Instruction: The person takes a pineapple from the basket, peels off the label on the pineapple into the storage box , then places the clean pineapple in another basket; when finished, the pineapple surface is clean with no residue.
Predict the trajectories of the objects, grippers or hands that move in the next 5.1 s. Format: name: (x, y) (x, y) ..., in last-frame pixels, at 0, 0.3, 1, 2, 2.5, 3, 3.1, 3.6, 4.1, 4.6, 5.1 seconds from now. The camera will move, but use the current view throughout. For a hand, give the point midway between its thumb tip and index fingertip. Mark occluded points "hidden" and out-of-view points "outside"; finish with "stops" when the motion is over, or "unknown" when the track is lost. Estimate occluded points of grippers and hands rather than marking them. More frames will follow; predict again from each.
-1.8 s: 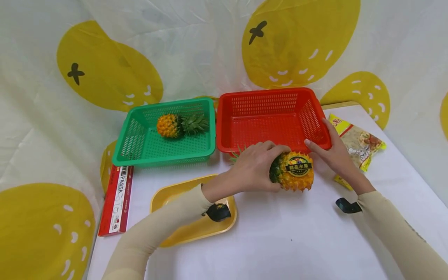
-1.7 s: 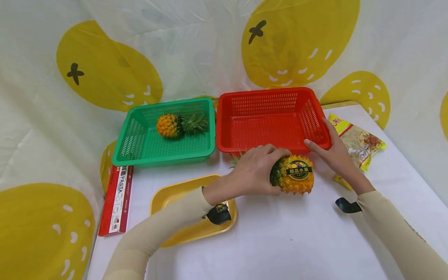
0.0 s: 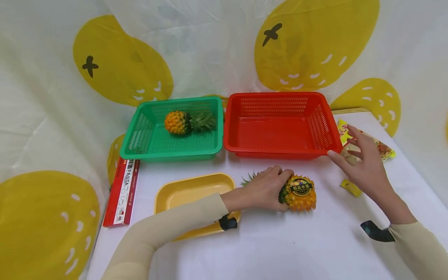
round black and gold label: (301, 187) (301, 187) (301, 187) (301, 185) (301, 184) (302, 184) (300, 180) (252, 168) (223, 184) (220, 191) (219, 195)
left hand: (295, 192) (295, 192) (295, 191) (300, 182) (300, 183) (301, 183) (297, 182) (250, 169) (221, 183) (217, 189) (215, 193)
right hand: (342, 140) (326, 159) (299, 187) stops

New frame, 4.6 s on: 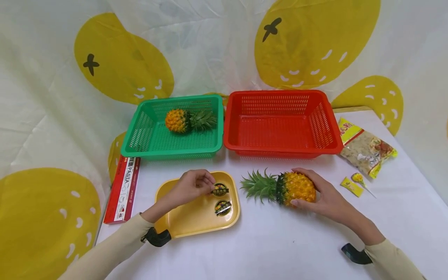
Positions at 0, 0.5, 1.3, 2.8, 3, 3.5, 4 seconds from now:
left hand: (216, 188) (214, 192) (216, 188) (293, 188) stops

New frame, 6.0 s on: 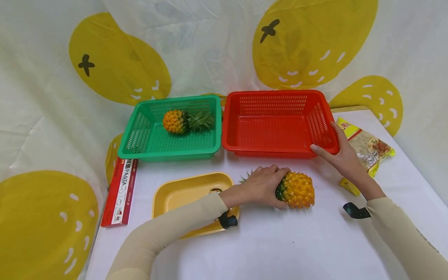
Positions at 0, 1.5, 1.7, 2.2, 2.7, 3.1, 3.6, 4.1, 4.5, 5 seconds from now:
small pineapple: (288, 189) (287, 183) (283, 178) (251, 159) (229, 145) (210, 133) (191, 125) (185, 128) (188, 132) (189, 134)
left hand: (294, 190) (294, 184) (290, 178) (259, 158) (236, 145) (218, 134) (198, 126) (190, 129) (193, 132) (194, 134)

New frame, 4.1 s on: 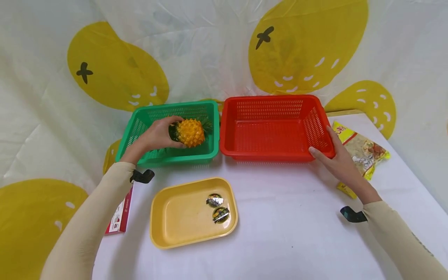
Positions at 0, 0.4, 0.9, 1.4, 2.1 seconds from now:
small pineapple: (183, 133) (186, 137) (187, 139) (189, 140) hidden
left hand: (188, 134) (191, 137) (192, 139) (194, 140) unknown

